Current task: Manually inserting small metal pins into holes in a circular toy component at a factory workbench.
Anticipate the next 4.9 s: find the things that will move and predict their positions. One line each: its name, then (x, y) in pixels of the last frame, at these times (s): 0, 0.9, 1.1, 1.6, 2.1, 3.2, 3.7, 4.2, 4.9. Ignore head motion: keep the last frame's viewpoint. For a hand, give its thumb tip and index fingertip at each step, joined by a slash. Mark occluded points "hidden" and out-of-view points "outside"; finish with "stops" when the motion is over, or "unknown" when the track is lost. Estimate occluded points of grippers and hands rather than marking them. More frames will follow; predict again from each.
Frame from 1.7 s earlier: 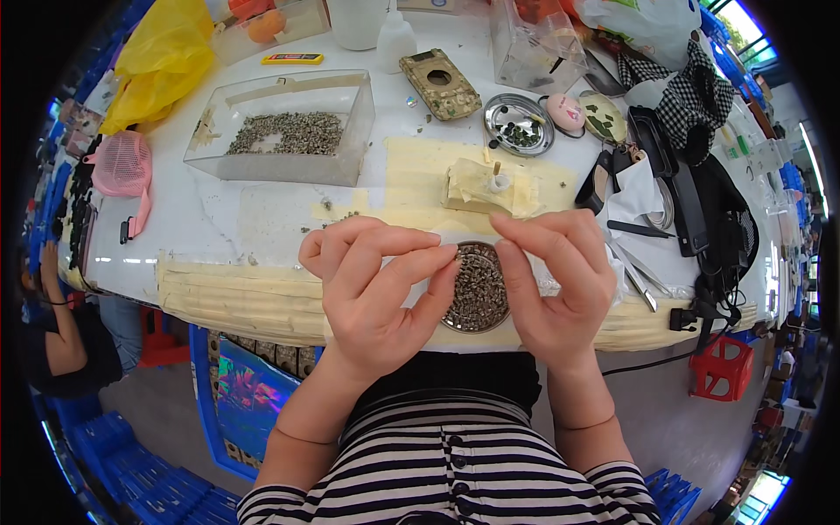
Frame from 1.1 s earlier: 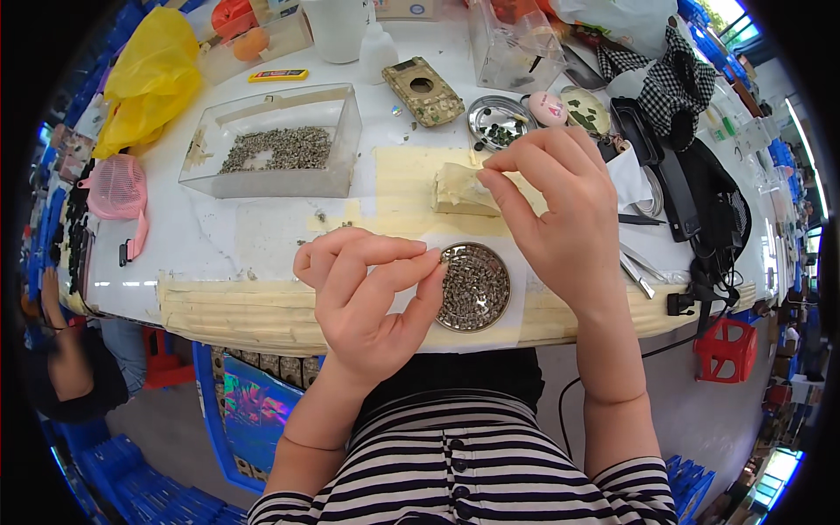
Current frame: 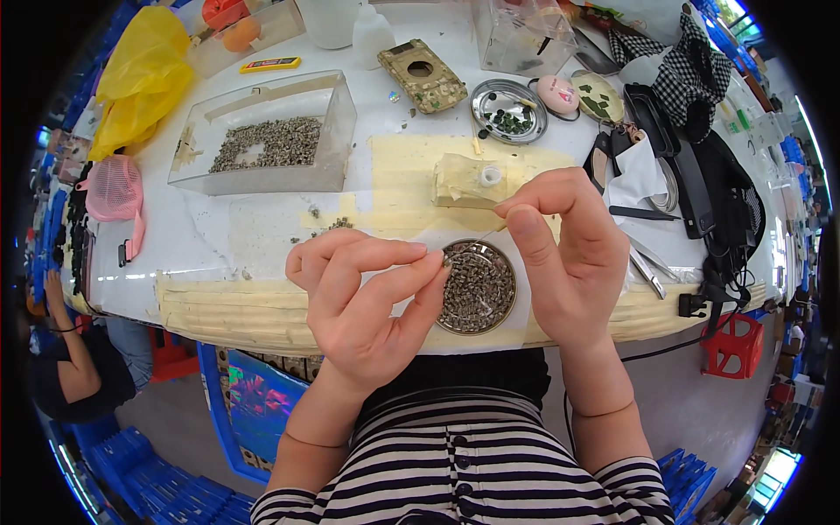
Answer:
small wooden applicator stick: (500, 227) (506, 177) stops
right hand: (501, 211)/(514, 213) (439, 283)/(446, 267) (441, 283)/(451, 260) (445, 284)/(442, 266) (444, 279)/(443, 262) (441, 277)/(444, 259) (453, 268)/(442, 263) (444, 270)/(453, 259) (442, 280)/(441, 262)

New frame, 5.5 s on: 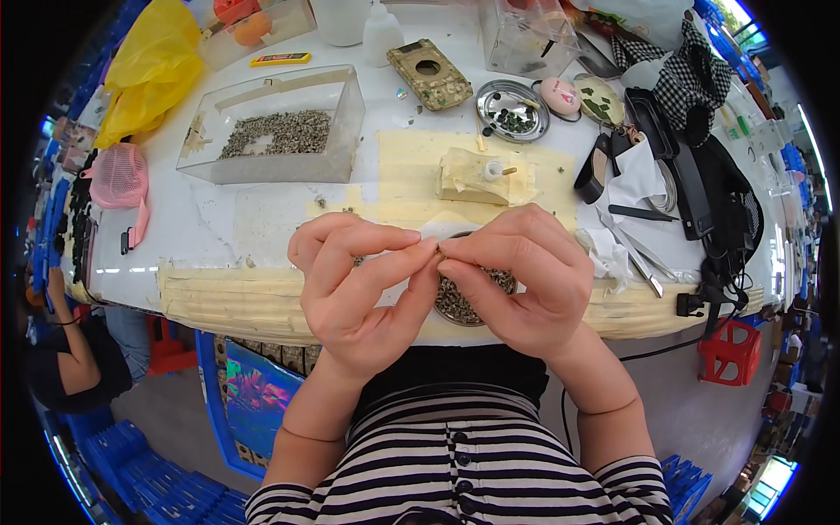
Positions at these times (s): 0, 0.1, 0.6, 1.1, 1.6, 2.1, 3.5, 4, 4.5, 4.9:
tiny olive toy wheel: (438, 253) (440, 251) (447, 262) (448, 252) (450, 257) (449, 256) hidden hidden hidden (414, 269)
right hand: (445, 263)/(452, 248) (447, 261)/(453, 244) (452, 263)/(437, 257) (455, 254)/(451, 251) (455, 252)/(453, 253) (457, 249)/(455, 253) (235, 491)/(223, 442) (253, 482)/(239, 448) (273, 519)/(245, 496) (484, 306)/(476, 269)

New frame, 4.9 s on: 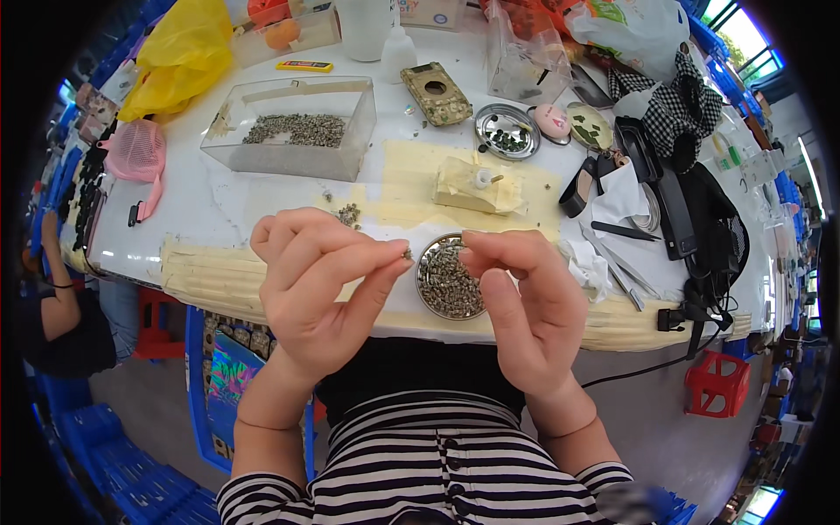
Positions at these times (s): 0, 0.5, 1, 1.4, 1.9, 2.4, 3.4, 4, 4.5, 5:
tiny olive toy wheel: (407, 253) (451, 269) (459, 263) (470, 281) (442, 272) (440, 268) (362, 244) hidden hidden hidden
left hand: (398, 260)/(395, 245) (439, 280)/(445, 258) (448, 279)/(451, 258) (454, 293)/(459, 274) (430, 284)/(432, 270) (423, 276)/(425, 263) (359, 222)/(351, 225) (418, 256)/(417, 243) (438, 272)/(440, 251) (437, 271)/(437, 247)
right hand: (467, 291)/(461, 254) (466, 289)/(442, 264) (466, 285)/(468, 253) (495, 275)/(496, 254) (496, 276)/(497, 262) (480, 284)/(482, 267) (482, 284)/(484, 270) (468, 281)/(470, 260) (451, 269)/(461, 255) (455, 269)/(456, 251)

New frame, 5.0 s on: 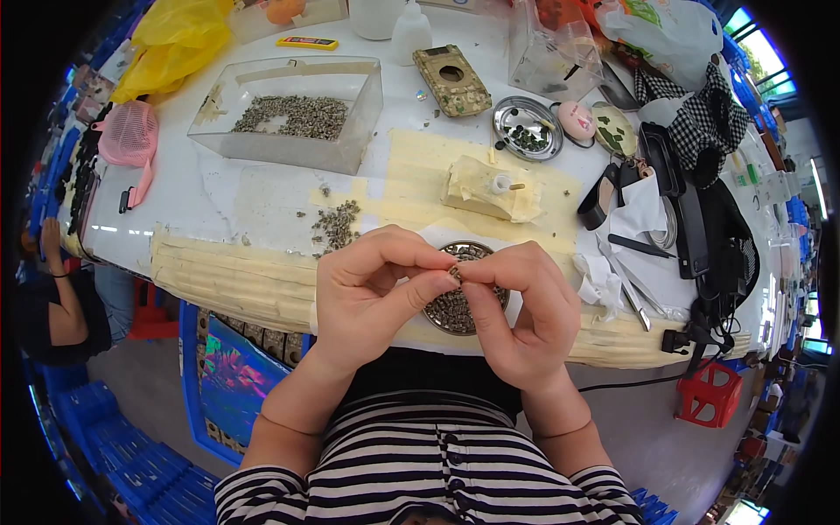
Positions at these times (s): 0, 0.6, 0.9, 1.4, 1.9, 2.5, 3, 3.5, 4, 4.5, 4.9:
tiny olive toy wheel: (455, 273) (459, 285) (461, 290) (459, 288) (461, 291) hidden hidden (464, 278) (464, 284) (463, 288) (463, 292)
left hand: (442, 284)/(445, 259) (450, 298)/(451, 272) (452, 301)/(463, 278) (450, 292)/(454, 276) (450, 292)/(453, 277) (452, 290)/(456, 274) (447, 285)/(452, 271) (446, 282)/(453, 269) (446, 290)/(453, 278) (454, 294)/(457, 282) (457, 301)/(459, 286)
right hand: (463, 283)/(466, 267) (460, 289)/(468, 277) (459, 295)/(465, 284) (458, 291)/(459, 281) (463, 289)/(464, 283) (467, 285)/(469, 285) (465, 284)/(472, 285) (466, 279)/(471, 280) (469, 283)/(471, 281) stops

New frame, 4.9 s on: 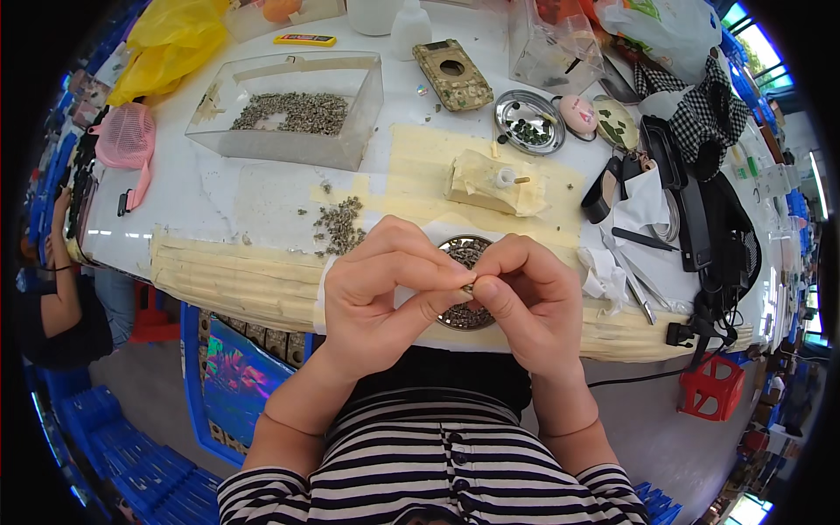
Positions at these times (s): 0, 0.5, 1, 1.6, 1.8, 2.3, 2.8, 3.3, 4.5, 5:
tiny olive toy wheel: (469, 287) (468, 276) (465, 269) (455, 261) (453, 262) (459, 266) (465, 274) (460, 267) (459, 267) (450, 263)
left hand: (463, 296)/(465, 281) (455, 282)/(459, 269) (447, 280)/(457, 265) (438, 272)/(443, 262) (436, 271)/(441, 264) (444, 271)/(453, 262) (447, 283)/(461, 267) (438, 274)/(448, 263) (440, 276)/(449, 267) (440, 275)/(439, 266)
right hand: (470, 287)/(472, 281) (478, 279)/(473, 274) (464, 277)/(475, 270) (464, 280)/(469, 262) (461, 278)/(465, 260) (472, 278)/(470, 262) (458, 284)/(462, 270) (457, 282)/(474, 266) (453, 283)/(472, 267) (451, 284)/(460, 261)

